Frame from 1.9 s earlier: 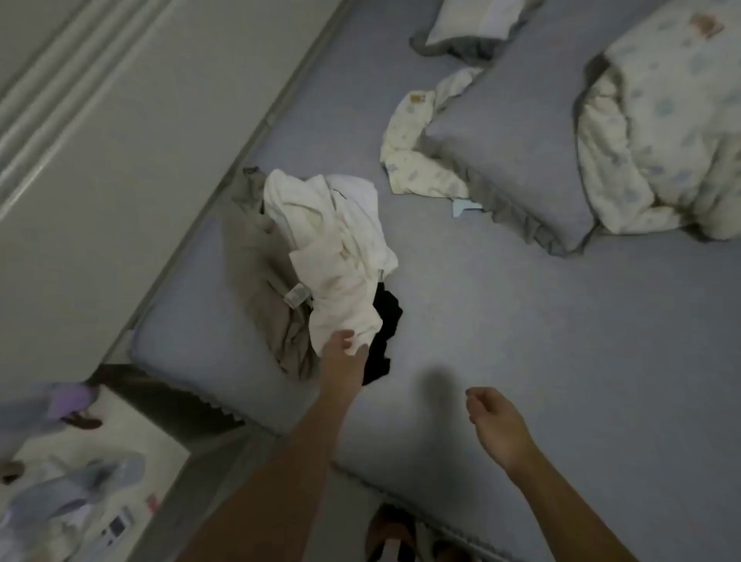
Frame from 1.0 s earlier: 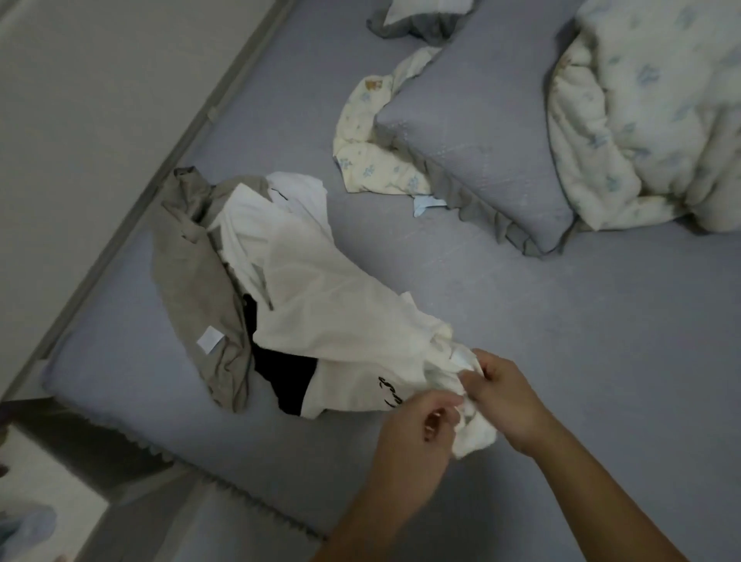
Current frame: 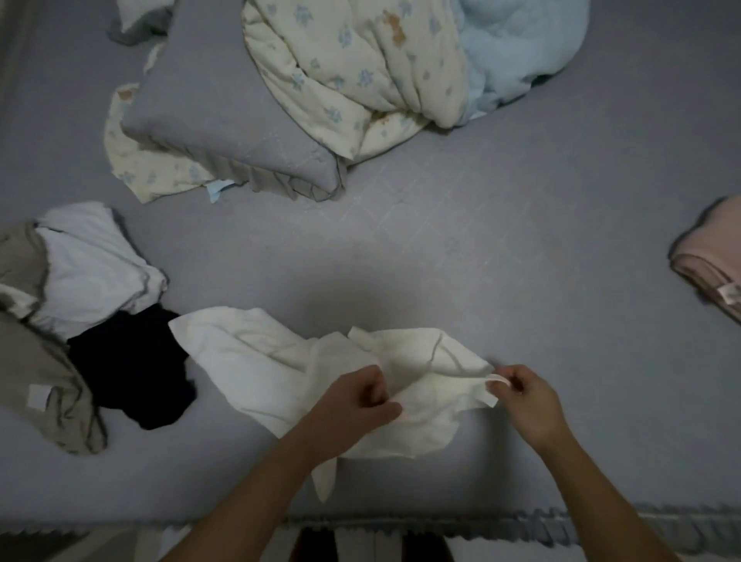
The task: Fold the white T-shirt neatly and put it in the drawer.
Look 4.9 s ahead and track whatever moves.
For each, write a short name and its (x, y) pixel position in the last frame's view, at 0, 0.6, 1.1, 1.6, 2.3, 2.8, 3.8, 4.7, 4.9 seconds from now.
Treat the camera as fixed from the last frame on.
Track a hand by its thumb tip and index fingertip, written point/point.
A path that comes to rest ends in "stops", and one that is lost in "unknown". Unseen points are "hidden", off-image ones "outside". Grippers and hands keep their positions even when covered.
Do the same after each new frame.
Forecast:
white T-shirt with black chest logo: (347, 365) (396, 412) outside (364, 319) (380, 318) (330, 373) (411, 329) (444, 322) (447, 326)
left hand: (401, 404)/(373, 402) (380, 461)/(358, 453) (156, 532)/outside (207, 219)/(197, 205) (310, 431)/(293, 403) (348, 442)/(338, 429) (458, 371)/(450, 365) (496, 401)/(471, 390) (490, 459)/(498, 472)
right hand: (490, 385)/(492, 385) (557, 380)/(548, 380) (562, 479)/(534, 450) (482, 177)/(478, 162) (414, 288)/(441, 254) (313, 320)/(294, 286) (421, 285)/(412, 293) (504, 225)/(500, 233) (493, 216)/(494, 227)

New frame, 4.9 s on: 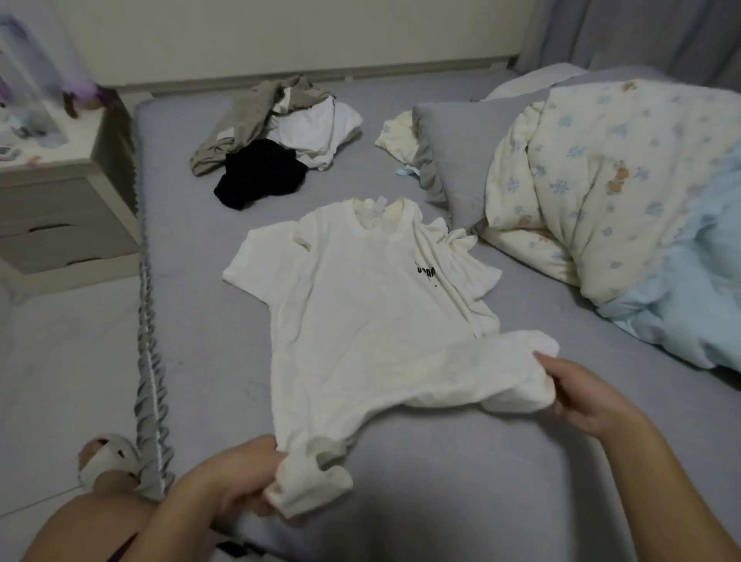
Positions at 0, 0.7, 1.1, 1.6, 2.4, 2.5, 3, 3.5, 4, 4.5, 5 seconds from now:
white T-shirt with black chest logo: (376, 330) (372, 371) (334, 319) (316, 324) (305, 322) (311, 320) (316, 314) (319, 322) (315, 338) (326, 329) (331, 325)
left hand: (238, 484)/(223, 500) (315, 336)/(310, 305) (270, 276)/(255, 256) (186, 299)/(162, 296) (215, 271)/(201, 253) (240, 262)/(229, 239) (286, 282)/(273, 257) (285, 283)/(273, 256) (360, 362)/(356, 338) (311, 322)/(314, 301) (329, 264)/(324, 239)
right hand: (528, 359)/(517, 369) (405, 293)/(417, 266) (372, 250)/(389, 230) (381, 241)/(398, 228) (367, 237)/(379, 216) (392, 240)/(407, 222) (320, 244)/(326, 220) (383, 246)/(399, 224) (453, 259)/(457, 266) (342, 279)/(342, 267) (390, 269)/(398, 270)

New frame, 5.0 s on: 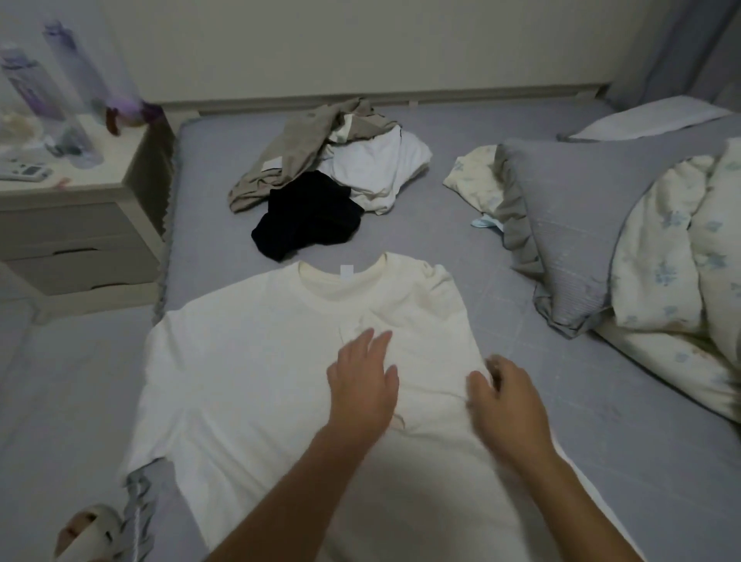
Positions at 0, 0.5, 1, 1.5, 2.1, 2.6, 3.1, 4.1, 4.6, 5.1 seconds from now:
white T-shirt with black chest logo: (388, 452) (373, 412) (374, 440) (423, 493) (419, 512) outside outside (381, 516) (362, 456) (314, 474)
left hand: (392, 361)/(387, 323) (436, 266)/(430, 275) (410, 329)/(381, 319) (424, 455)/(401, 403) outside outside outside (162, 508)/(159, 477) (138, 423)/(151, 425) (84, 383)/(85, 347)
right hand: (475, 375)/(482, 370) (468, 366)/(465, 377) (488, 360)/(503, 391) (577, 492)/(593, 504) outside outside outside (192, 462)/(209, 405) (184, 430)/(206, 384) (86, 427)/(134, 365)

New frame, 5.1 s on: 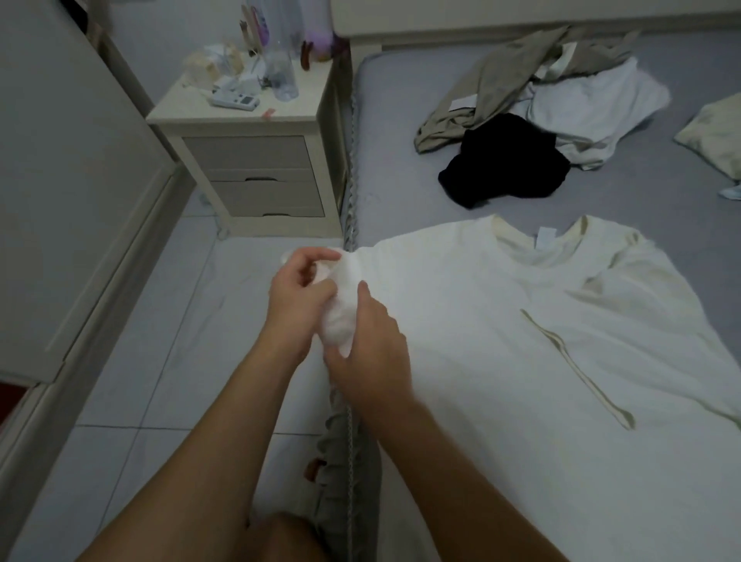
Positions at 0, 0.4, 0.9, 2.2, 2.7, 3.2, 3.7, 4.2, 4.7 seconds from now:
white T-shirt with black chest logo: (550, 435) (569, 431) (589, 416) (585, 438) (562, 419) (565, 446) (624, 513) outside outside
left hand: (330, 291)/(339, 258) (396, 330)/(391, 295) (488, 391)/(465, 310) (424, 278)/(405, 265) (430, 219)/(404, 220) (412, 321)/(401, 339) (415, 471)/(397, 462) outside outside
right hand: (325, 330)/(360, 285) (476, 338)/(470, 337) (508, 307)/(501, 323) (557, 331)/(560, 334) (530, 317)/(533, 326) (523, 365)/(523, 376) (521, 457)/(507, 429) outside outside

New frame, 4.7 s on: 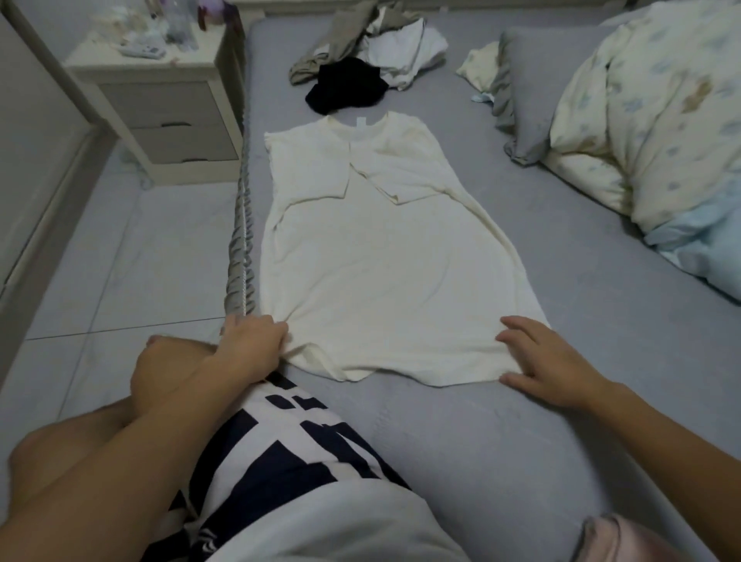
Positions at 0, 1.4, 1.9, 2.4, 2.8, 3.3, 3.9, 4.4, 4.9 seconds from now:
white T-shirt with black chest logo: (388, 249) (353, 167) (345, 164) (341, 163) (341, 163) (353, 167) (363, 168) (377, 186) (387, 188)
left hand: (271, 345)/(278, 344) (221, 154)/(226, 142) (297, 132)/(298, 119) (312, 165)/(312, 151) (319, 183)/(310, 168) (288, 192)/(264, 181) (373, 231)/(371, 238) (302, 185)/(296, 183) (320, 228)/(315, 229)
right hand: (502, 378)/(501, 338) (458, 113)/(454, 109) (454, 164)/(464, 160) (466, 195)/(479, 183) (466, 182)/(480, 177) (431, 199)/(477, 213) (453, 136)/(454, 144) (430, 206)/(426, 202) (439, 240)/(442, 239)

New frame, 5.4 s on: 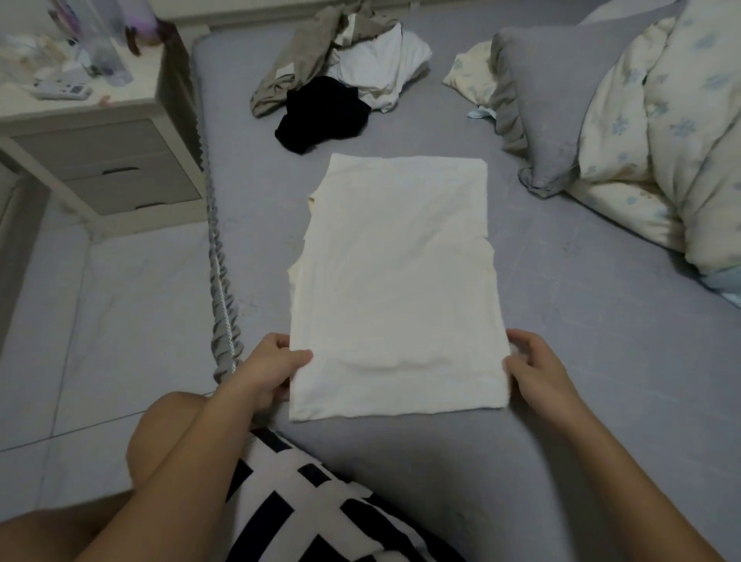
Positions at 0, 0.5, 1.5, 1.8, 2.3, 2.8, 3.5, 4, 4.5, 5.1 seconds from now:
white T-shirt with black chest logo: (399, 284) (397, 281) (393, 269) (390, 267) (388, 276) (390, 272) (389, 254) (390, 270) (391, 272) (389, 282)
left hand: (310, 353)/(298, 347) (335, 376)/(337, 334) (304, 366)/(316, 342) (283, 359)/(299, 343) (341, 349)/(310, 352) (330, 232)/(333, 222) (350, 192)/(350, 190) (326, 189)/(320, 189) (321, 197)/(307, 211) (295, 287)/(275, 268)
right hand: (509, 361)/(503, 336) (489, 388)/(480, 351) (489, 366)/(479, 350) (497, 363)/(482, 352) (468, 356)/(471, 346) (461, 224)/(466, 202) (446, 196)/(447, 192) (462, 190)/(466, 196) (461, 197)/(467, 211) (460, 283)/(472, 260)

